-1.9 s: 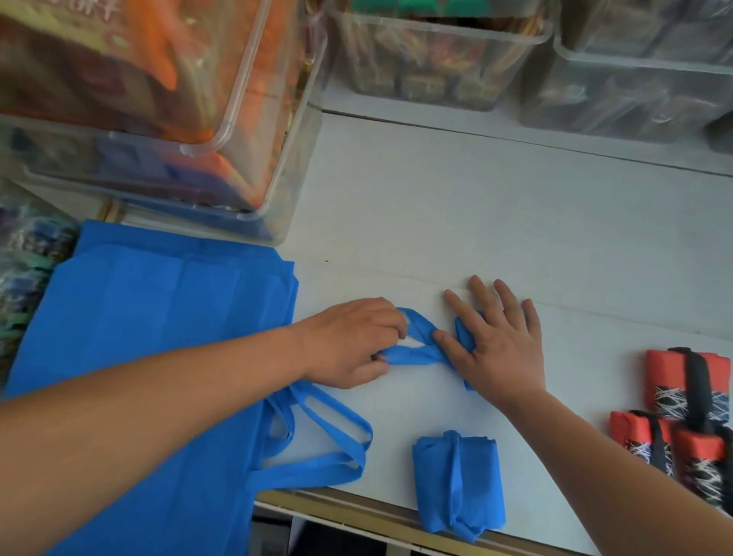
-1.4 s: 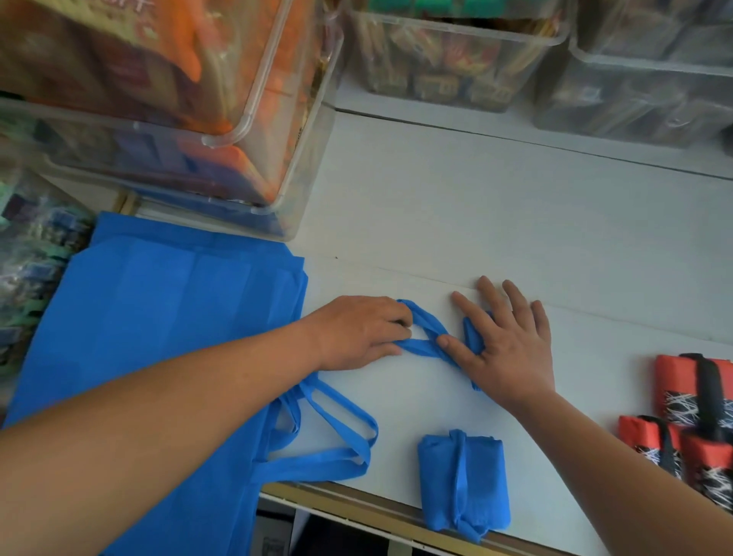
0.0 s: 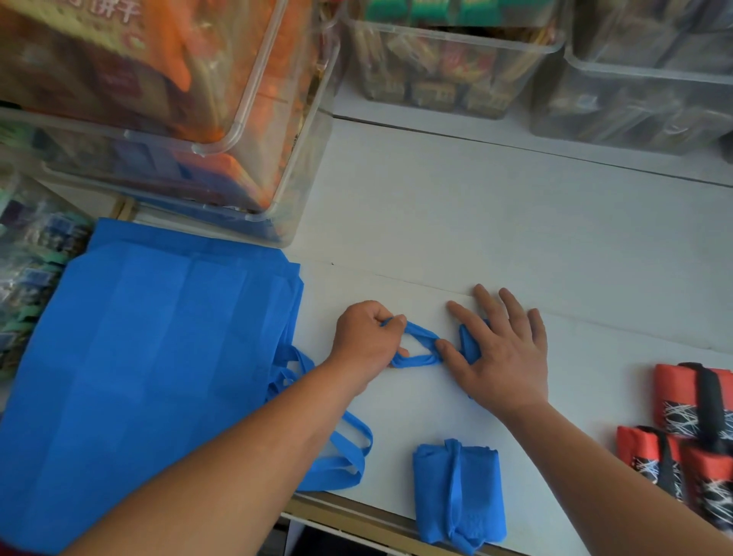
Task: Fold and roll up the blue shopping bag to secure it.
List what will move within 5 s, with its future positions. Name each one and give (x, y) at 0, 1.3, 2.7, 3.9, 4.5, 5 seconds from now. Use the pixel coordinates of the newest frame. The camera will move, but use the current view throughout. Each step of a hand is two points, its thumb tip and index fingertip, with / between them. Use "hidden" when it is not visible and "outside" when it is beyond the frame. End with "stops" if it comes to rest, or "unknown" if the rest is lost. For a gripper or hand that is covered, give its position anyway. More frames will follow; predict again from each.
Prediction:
blue shopping bag: (476, 350) (502, 358) outside outside outside outside
left hand: (401, 316)/(393, 329) (438, 317)/(421, 338) outside outside unknown
right hand: (446, 341)/(456, 307) (496, 330)/(520, 346) outside unknown

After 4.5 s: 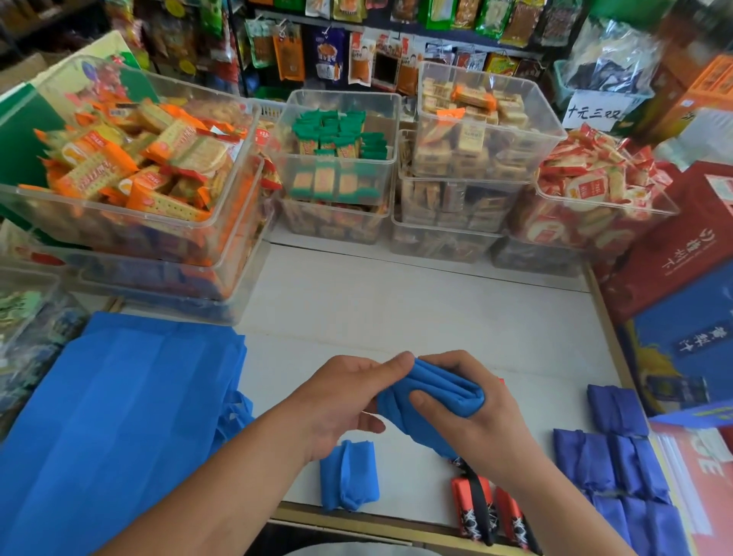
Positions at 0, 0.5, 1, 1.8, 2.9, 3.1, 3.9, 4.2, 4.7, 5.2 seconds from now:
blue shopping bag: (429, 401) (426, 414) (427, 407) (445, 394) (450, 408) (448, 406) (393, 398) (363, 397) (370, 405) (375, 406)
folded blue shopping bag: (349, 475) (349, 475) (349, 475) (349, 475) (349, 475) (349, 475) (349, 475) (349, 475) (351, 475) (379, 473)
left hand: (413, 354)/(413, 383) (406, 372)/(400, 384) (400, 374)/(408, 367) (420, 364)/(419, 375) (420, 368)/(433, 350) (426, 386)/(428, 363) (376, 390)/(374, 381) (356, 397)/(344, 386) (343, 465)/(320, 469) (374, 461)/(357, 455)
right hand: (415, 395)/(419, 369) (416, 403)/(423, 381) (417, 407)/(420, 394) (426, 404)/(441, 365) (446, 382)/(456, 375) (450, 374)/(451, 364) (406, 373)/(403, 372) (377, 378)/(373, 384) (380, 388)/(388, 387) (361, 423)/(369, 384)

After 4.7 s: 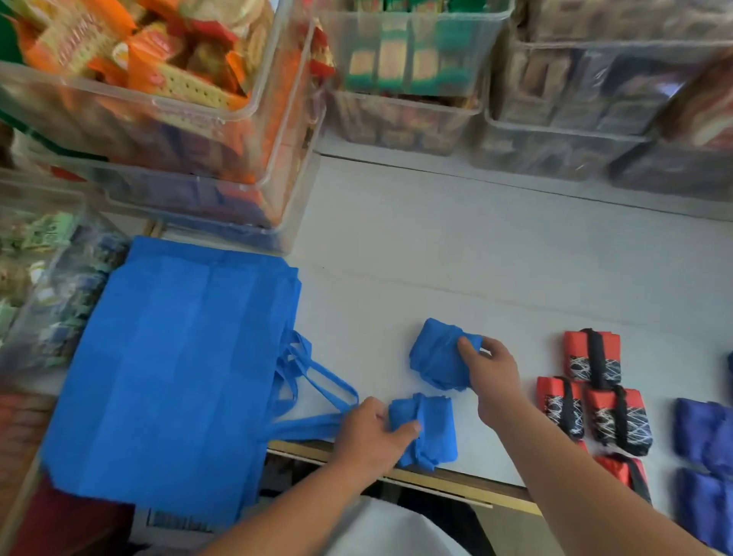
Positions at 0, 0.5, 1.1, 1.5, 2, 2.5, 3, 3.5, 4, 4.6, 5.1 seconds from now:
blue shopping bag: (444, 354) (450, 355) (471, 348) (445, 361) stops
blue shopping bag: (178, 373) (178, 373) (174, 381) (177, 374) (205, 409) (400, 359) (423, 309) (415, 301) (412, 264) (402, 267) (411, 268)
folded blue shopping bag: (424, 430) (454, 427) (431, 429) stops
left hand: (419, 424)/(391, 423) (453, 421)/(432, 410) (285, 425)/(268, 419) (259, 443)/(237, 427) (281, 380)/(277, 400) (426, 270)/(434, 285) (379, 382)/(370, 343) (346, 376)/(356, 318) (365, 278)/(344, 286) (372, 301)/(377, 275) (372, 308)/(379, 295)
right hand: (463, 340)/(470, 338) (437, 377)/(446, 332) (424, 388)/(442, 342) (382, 389)/(409, 349) (283, 460)/(307, 386) (489, 332)/(484, 326) (481, 293)/(492, 274) (412, 333)/(410, 312) (472, 318)/(471, 306) (459, 265)/(468, 238) (455, 293)/(461, 271)

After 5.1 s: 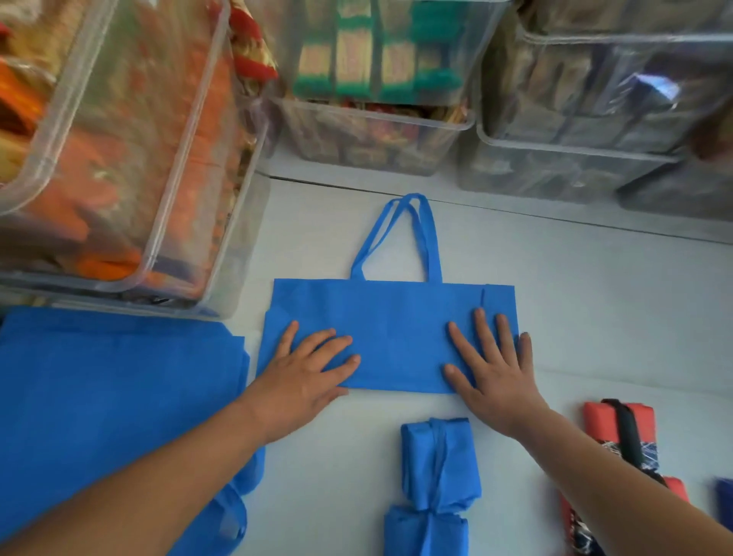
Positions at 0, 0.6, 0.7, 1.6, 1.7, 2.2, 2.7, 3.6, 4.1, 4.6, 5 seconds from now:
blue shopping bag: (392, 335) (401, 326) (398, 320) (389, 313) (385, 312) (365, 319) (334, 375) (371, 347) (355, 338) (361, 335) (368, 319)
left hand: (343, 387)/(352, 362) (342, 314)/(324, 309) (330, 317)/(329, 296) (326, 318)/(306, 288) (328, 324)/(300, 295) (320, 347)/(298, 345) (273, 422)/(304, 382) (338, 356)/(334, 363) (343, 314)/(321, 334) (340, 400)/(350, 361) (355, 352)/(348, 336)
right hand: (450, 364)/(453, 327) (485, 320)/(500, 334) (479, 303)/(496, 313) (409, 308)/(435, 267) (407, 309)/(433, 265) (379, 304)/(385, 277) (336, 346)/(328, 339) (345, 368)/(344, 353) (364, 295)/(380, 292) (373, 284)/(380, 275) (372, 288)/(374, 284)

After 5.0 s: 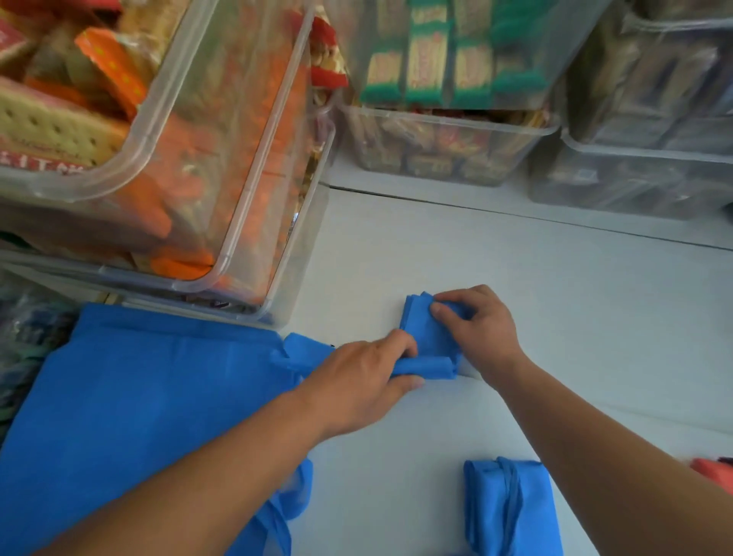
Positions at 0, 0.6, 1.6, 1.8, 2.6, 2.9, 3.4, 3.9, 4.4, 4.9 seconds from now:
blue shopping bag: (511, 508) (511, 508) (513, 510) (553, 531) outside stops
blue shopping bag: (429, 338) (433, 339) outside outside (421, 540) (414, 528) (405, 546) (415, 535) (436, 511) (437, 511)
left hand: (416, 375)/(408, 356) (424, 332)/(409, 295) outside/(405, 536) outside/(423, 547) outside/(386, 521) outside (309, 555)/outside (323, 496)/(300, 536) outside/(349, 546) (308, 555)/(319, 555)
right hand: (433, 305)/(435, 300) (443, 310)/(442, 296) outside/(499, 515) outside/(552, 521) (423, 547)/(430, 481) (411, 547)/(419, 474) (408, 544)/(411, 483) (372, 525)/(401, 468) (399, 508)/(419, 442) (391, 507)/(416, 441)

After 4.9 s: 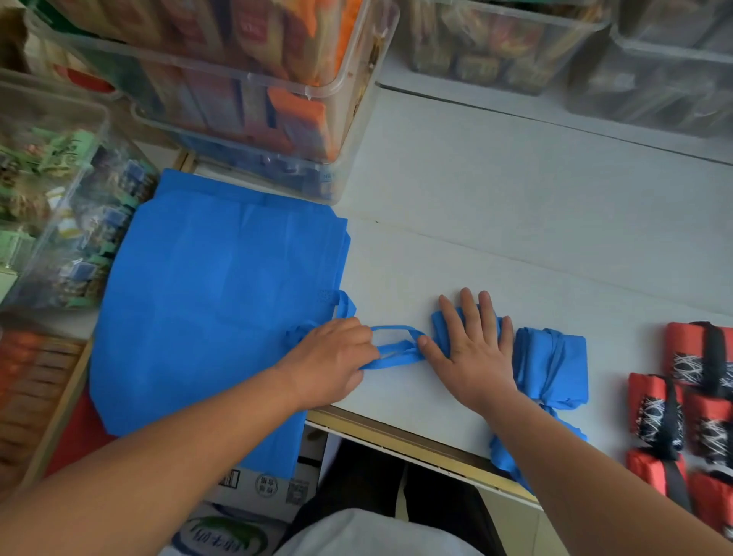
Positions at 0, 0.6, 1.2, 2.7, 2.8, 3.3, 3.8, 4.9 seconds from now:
blue shopping bag: (460, 338) (462, 340) (459, 338) (707, 473) (728, 498) outside outside outside
left hand: (357, 365)/(366, 363) (397, 305)/(386, 322) (403, 315)/(388, 334) (616, 387)/(610, 399) (648, 395)/(644, 413) outside outside outside
right hand: (425, 334)/(445, 295) (431, 334)/(445, 294) (434, 332)/(445, 299) outside outside outside outside outside

